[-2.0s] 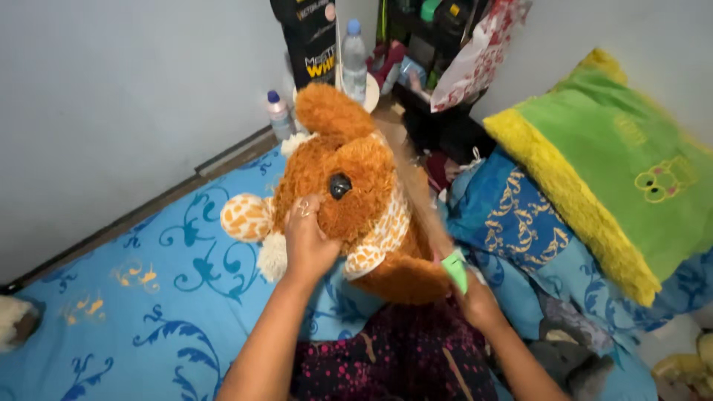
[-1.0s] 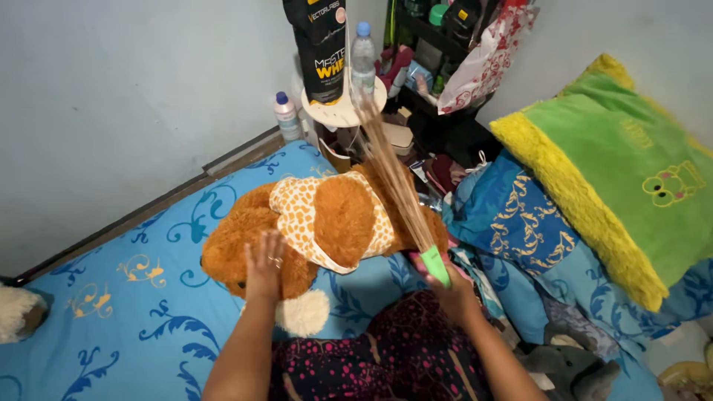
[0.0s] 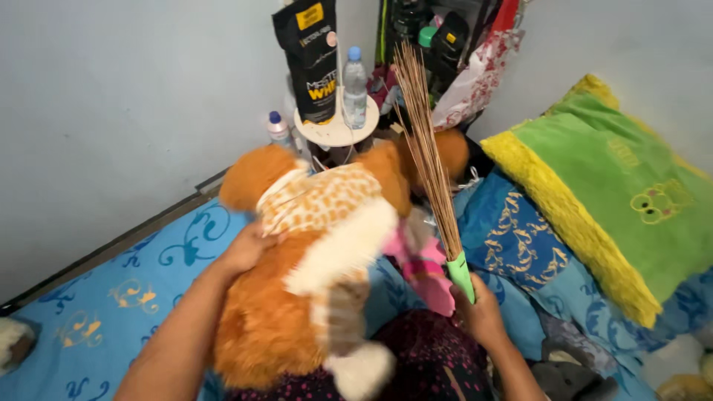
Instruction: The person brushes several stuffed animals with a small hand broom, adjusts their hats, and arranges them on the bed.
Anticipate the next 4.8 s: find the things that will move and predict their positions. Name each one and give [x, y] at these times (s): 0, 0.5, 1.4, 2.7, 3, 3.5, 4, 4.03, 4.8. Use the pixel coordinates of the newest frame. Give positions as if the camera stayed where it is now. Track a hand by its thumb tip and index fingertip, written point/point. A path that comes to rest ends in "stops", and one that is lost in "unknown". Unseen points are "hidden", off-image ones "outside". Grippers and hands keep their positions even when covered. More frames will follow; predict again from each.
brown plush dog with spotted shirt: [317, 234] [278, 282] [282, 288] [279, 292] [274, 298] [194, 272] outside outside outside
stick hand broom with green handle: [437, 184] [362, 205] [352, 265] [427, 251] stops
left hand: [275, 233]/[274, 224] [219, 311]/[210, 303] [258, 318]/[244, 310] [256, 355]/[253, 340] [224, 376]/[218, 358] outside outside outside outside
right hand: [452, 287]/[451, 282] [411, 300]/[415, 289] [415, 306]/[430, 285] [268, 290]/[242, 287] [273, 289]/[274, 289] [168, 276]/[144, 253] outside outside outside

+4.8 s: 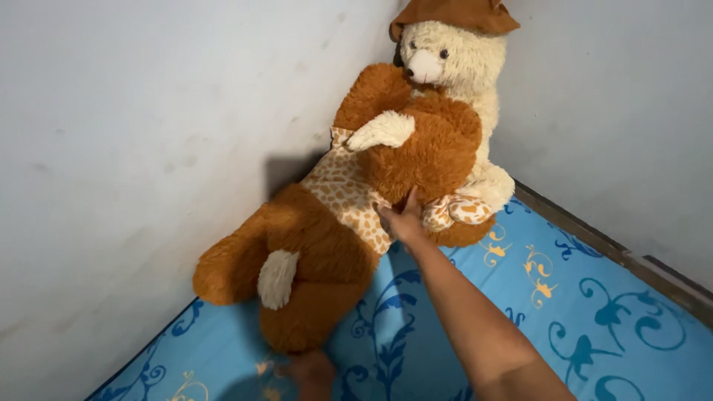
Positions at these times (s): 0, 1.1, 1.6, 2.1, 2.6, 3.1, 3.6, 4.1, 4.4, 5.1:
brown plush dog with spotted shirt: [351, 200] [336, 208] [346, 207] [393, 195] stops
left hand: [330, 373]/[307, 338] [312, 321]/[300, 283] [319, 315]/[315, 311] outside/[534, 389] outside outside outside outside outside outside
right hand: [384, 205]/[417, 186] [487, 351]/[475, 345] [485, 355]/[472, 345] outside outside outside unknown

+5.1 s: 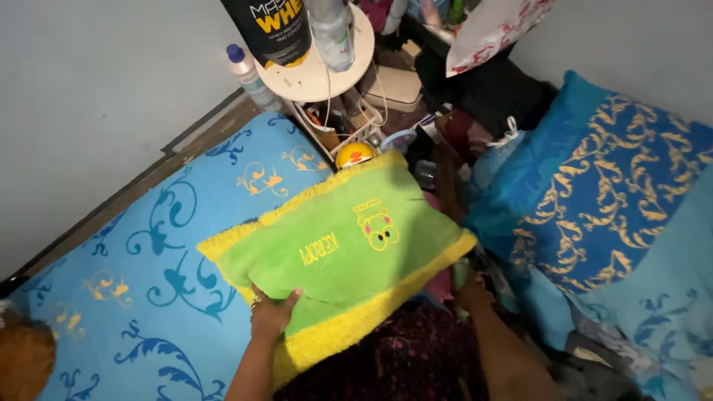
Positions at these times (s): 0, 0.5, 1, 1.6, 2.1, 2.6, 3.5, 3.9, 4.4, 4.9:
stick hand broom with green handle: [450, 206] [462, 202] [435, 187] [322, 280] [334, 264] [343, 232] [438, 215] [407, 248] [426, 251] [408, 249]
green and yellow furry pillow: [334, 256] [338, 254] [308, 270] [299, 290] [298, 281] [294, 284] [309, 285] [311, 282] [310, 280] [306, 290]
left hand: [301, 292]/[249, 283] [299, 290]/[251, 280] [222, 297]/[200, 300] [251, 292]/[249, 276] [243, 283]/[244, 274] [252, 288]/[250, 277] [247, 297]/[247, 289] [252, 295]/[254, 290] [248, 299]/[251, 293] [222, 334]/[195, 312]
right hand: [446, 287]/[471, 264] [462, 267]/[464, 274] [455, 275]/[466, 259] [394, 360]/[394, 316] [412, 358]/[430, 324] [397, 371]/[415, 320] [466, 316]/[480, 291] [447, 327]/[455, 296] [458, 326]/[469, 303] [416, 330]/[415, 329]

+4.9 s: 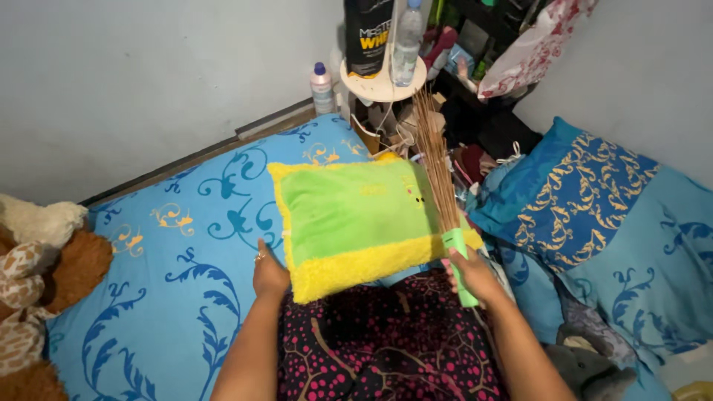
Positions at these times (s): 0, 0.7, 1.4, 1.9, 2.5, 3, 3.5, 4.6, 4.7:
stick hand broom with green handle: [444, 200] [502, 176] [415, 181] [318, 219] [353, 242] [347, 240] [450, 218] [499, 202] [502, 202]
green and yellow furry pillow: [362, 226] [392, 199] [357, 246] [367, 234] [359, 233] [352, 241] [354, 238] stops
left hand: [282, 263]/[262, 243] [379, 196]/[378, 174] [286, 244]/[299, 255] [308, 229]/[296, 233] [296, 223]/[285, 221] [294, 235]/[278, 242] [307, 237]/[283, 226] [426, 199]/[417, 186] [456, 182]/[447, 164]
right hand: [450, 252]/[447, 257] [493, 240]/[489, 245] [440, 253]/[441, 249] [391, 279]/[393, 249] [433, 291]/[429, 261] [425, 283]/[424, 256] [474, 273]/[483, 248] [537, 272]/[511, 285] [542, 280]/[514, 291]

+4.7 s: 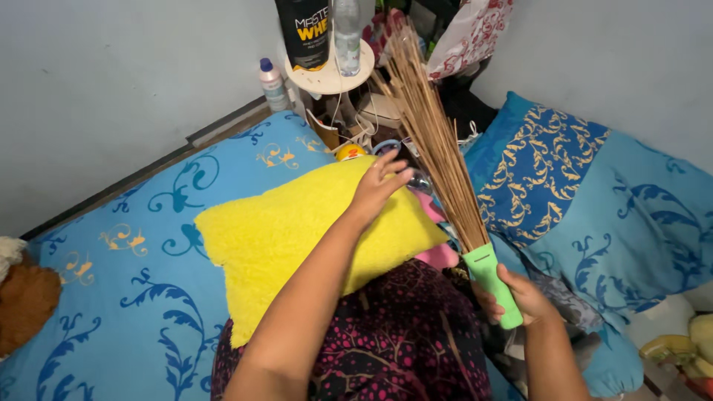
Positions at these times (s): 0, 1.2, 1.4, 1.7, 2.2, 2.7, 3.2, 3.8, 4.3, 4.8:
stick hand broom with green handle: [457, 189] [438, 197] [379, 205] [415, 191] [325, 224] [403, 210] [373, 232] [448, 218] [455, 217] [446, 208]
left hand: [405, 176]/[397, 157] [295, 261]/[265, 242] [296, 261]/[266, 244] [268, 265]/[232, 255] [284, 286]/[269, 277] [273, 289]/[241, 289] [256, 255]/[249, 253] [259, 252]/[249, 252] [277, 280]/[227, 263] [248, 284]/[222, 270]
right hand: [502, 265]/[477, 279] [446, 245]/[453, 238] [423, 257]/[426, 239] [432, 241]/[445, 225] [382, 257]/[385, 239] [437, 246]/[450, 235] [429, 278]/[432, 260] [462, 261]/[476, 262] [435, 261]/[446, 229] [421, 215]/[427, 195]

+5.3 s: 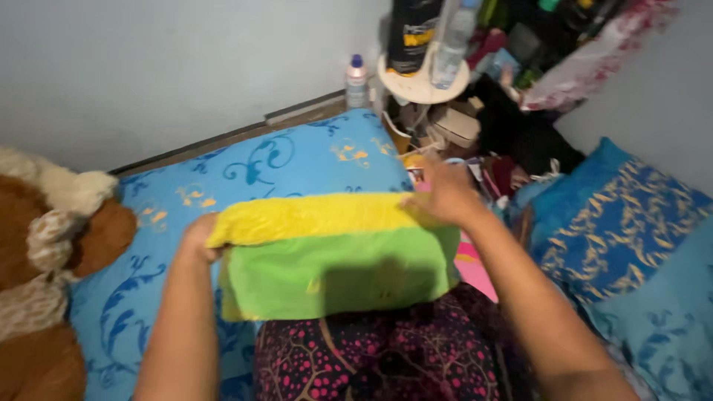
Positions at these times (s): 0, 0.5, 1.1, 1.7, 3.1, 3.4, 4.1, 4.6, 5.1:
green and yellow furry pillow: [340, 256] [333, 227] [341, 217] [378, 128] [221, 79] [180, 103] [188, 122] [181, 125] [180, 128]
left hand: [235, 209]/[240, 214] [229, 225]/[215, 228] [271, 224]/[272, 227] [353, 217]/[291, 153] [220, 235]/[202, 220] [226, 228]/[207, 209] [229, 229]/[209, 212] [228, 224]/[209, 214] [251, 252]/[248, 232]
right hand: [405, 208]/[414, 162] [361, 207]/[367, 166] [338, 253]/[341, 225] [392, 112]/[382, 100] [212, 55]/[206, 47] [159, 80]/[151, 72] [177, 114]/[164, 92] [198, 145]/[181, 113] [338, 230]/[336, 208]

